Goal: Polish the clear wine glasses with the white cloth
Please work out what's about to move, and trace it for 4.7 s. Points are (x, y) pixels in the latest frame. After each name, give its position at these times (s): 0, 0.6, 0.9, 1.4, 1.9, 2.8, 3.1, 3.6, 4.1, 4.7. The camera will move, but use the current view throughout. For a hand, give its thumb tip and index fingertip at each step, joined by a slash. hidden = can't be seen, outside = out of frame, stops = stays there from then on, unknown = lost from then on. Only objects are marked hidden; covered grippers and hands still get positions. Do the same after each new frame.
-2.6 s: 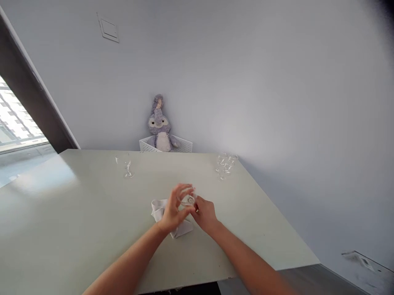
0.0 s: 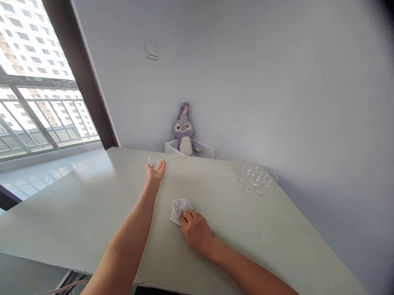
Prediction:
white cloth: (182, 210) (219, 207) (212, 201) (209, 201) (205, 202) (203, 206) (202, 207) (201, 209) (203, 211) (212, 208)
clear wine glass: (155, 165) (194, 177) (195, 187) (203, 189) (203, 190) (201, 194) (200, 193) (200, 193) (201, 195) (208, 194)
left hand: (147, 165)/(152, 164) (192, 175)/(190, 173) (198, 187)/(195, 180) (207, 195)/(207, 182) (205, 193)/(208, 184) (206, 199)/(205, 189) (205, 199)/(205, 188) (205, 198)/(204, 188) (205, 193)/(206, 191) (204, 198)/(206, 193)
right hand: (183, 228)/(182, 225) (224, 191)/(227, 193) (214, 197)/(209, 188) (210, 196)/(205, 196) (212, 195)/(207, 197) (210, 195)/(208, 197) (209, 195)/(207, 198) (209, 195)/(206, 198) (205, 200)/(203, 198) (215, 196)/(212, 197)

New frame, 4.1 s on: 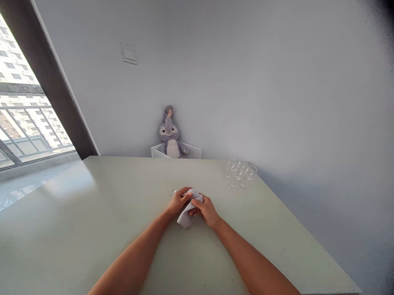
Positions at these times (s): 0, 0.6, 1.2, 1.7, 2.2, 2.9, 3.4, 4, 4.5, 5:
white cloth: (189, 209) (197, 205) (202, 206) (202, 190) (200, 183) (190, 206) (188, 211) (190, 230) stops
clear wine glass: (188, 194) (194, 193) (198, 197) (186, 192) (194, 190) (184, 189) (178, 183) (240, 181) (246, 180) (243, 181)
left hand: (191, 192)/(193, 190) (191, 197)/(193, 192) (191, 204)/(190, 203) (178, 205)/(174, 216) (188, 199)/(189, 189) (191, 189)/(183, 181) (188, 187)/(174, 176) (197, 199)/(194, 181) (181, 209)/(182, 200) (190, 219)/(192, 210)
right hand: (192, 199)/(190, 197) (201, 194)/(199, 195) (204, 204)/(200, 201) (201, 213)/(194, 196) (207, 181)/(202, 181) (193, 194)/(193, 200) (190, 202)/(182, 208) (230, 192)/(229, 197) (242, 188)/(242, 194) (216, 217)/(217, 227)

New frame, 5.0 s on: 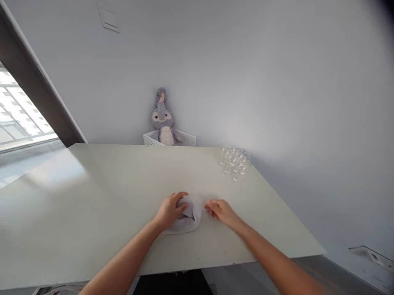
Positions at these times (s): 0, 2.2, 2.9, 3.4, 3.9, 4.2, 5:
white cloth: (187, 216) (156, 205) (174, 237) (179, 230) stops
clear wine glass: (237, 168) (237, 168) (240, 170) (210, 172) (191, 169) (186, 167) (140, 165)
clear wine glass: hidden (229, 162) (229, 162) (229, 162) (225, 162) (206, 163) (139, 159)
left hand: (185, 205)/(187, 196) (148, 249)/(152, 247) (170, 251)/(166, 253) (177, 246)/(185, 229) (182, 180)/(175, 172) (187, 176)/(186, 171) (146, 175)/(144, 171)
right hand: (210, 202)/(211, 211) (162, 234)/(152, 219) (238, 177)/(241, 176) (208, 181)/(208, 175) (223, 170)/(226, 165) (201, 170)/(202, 163) (212, 166)/(215, 162)

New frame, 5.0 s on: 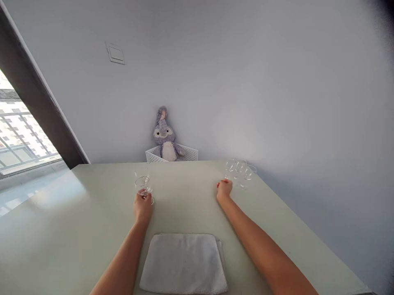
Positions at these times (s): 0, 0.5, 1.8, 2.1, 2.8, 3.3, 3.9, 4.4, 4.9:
clear wine glass: (246, 175) (246, 175) (239, 181) (200, 187) (150, 188) stops
clear wine glass: (229, 170) (217, 170) (154, 177) stops
clear wine glass: (250, 169) (250, 169) (250, 169) (250, 169) (250, 169) (237, 171) (200, 179) (175, 189) (177, 211)
left hand: (149, 194)/(146, 191) (143, 194)/(142, 192) (142, 194)/(139, 191) (142, 194)/(138, 191) (142, 194)/(135, 191) (140, 198)/(130, 191) (136, 200)/(124, 194) (153, 196)/(151, 189) (172, 196)/(186, 194)
right hand: (217, 181)/(220, 177) (210, 179)/(214, 173) (233, 186)/(237, 185) (196, 196)/(197, 193) (154, 199)/(154, 191) (229, 179)/(233, 175) (201, 181)/(202, 181) (181, 194)/(180, 191) (185, 203)/(181, 204)

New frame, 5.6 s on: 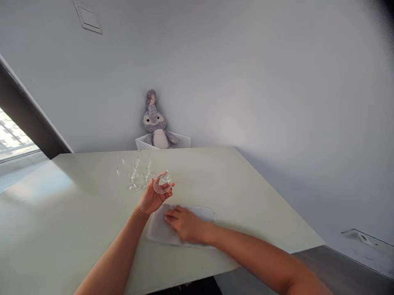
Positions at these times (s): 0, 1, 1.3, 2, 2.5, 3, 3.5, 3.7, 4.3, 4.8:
white cloth: (175, 226) (201, 190) (188, 203) (192, 215) (193, 212) (188, 214) (187, 212) (182, 213) (184, 206) (186, 204)
clear wine glass: (163, 184) (175, 188) (173, 187) (182, 189) (182, 191) (181, 191) (182, 193) (182, 194) (182, 193) (186, 193)
left hand: (154, 177)/(168, 173) (175, 186)/(177, 177) (175, 185)/(177, 177) (185, 195)/(187, 181) (188, 197)/(189, 182) (187, 196)/(190, 183) unknown
right hand: (172, 228)/(165, 222) (204, 177)/(198, 179) (190, 192)/(185, 183) (193, 192)/(185, 194) (196, 190)/(190, 198) (195, 192)/(189, 199) (196, 191)/(193, 201) (187, 205)/(188, 208) (187, 208)/(182, 201) (190, 204)/(184, 200)

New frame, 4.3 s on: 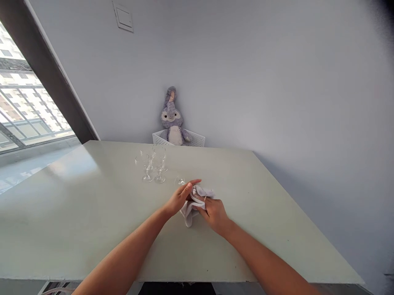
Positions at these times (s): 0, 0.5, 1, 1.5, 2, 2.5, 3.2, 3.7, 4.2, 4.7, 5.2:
white cloth: (195, 203) (198, 202) (210, 183) (218, 197) (200, 209) (201, 217) (194, 209) (194, 209) (194, 209) (191, 213) (197, 184)
clear wine glass: (159, 169) (159, 169) (159, 169) (159, 169) (159, 169) (159, 169) (159, 169) (159, 169) (159, 169) (157, 166) (173, 170)
clear wine glass: (195, 190) (200, 192) (192, 180) (212, 185) (211, 185) (195, 182) (191, 178) (238, 156) stops
left hand: (192, 185)/(200, 181) (190, 191)/(195, 186) (184, 186)/(184, 188) (201, 197)/(201, 197) (205, 201)/(206, 202) (207, 199)/(200, 184) (200, 191)/(189, 174) (198, 190)/(194, 179) (174, 178)/(169, 172) (150, 171)/(155, 170) (165, 170)/(171, 172)
right hand: (197, 207)/(193, 198) (200, 202)/(195, 198) (210, 193)/(205, 183) (223, 177)/(212, 182) (203, 196)/(201, 200) (202, 198)/(197, 194) (189, 187)/(186, 186) (234, 162)/(234, 164) (239, 172)/(239, 170) (188, 189)/(191, 193) (209, 174)/(206, 177)

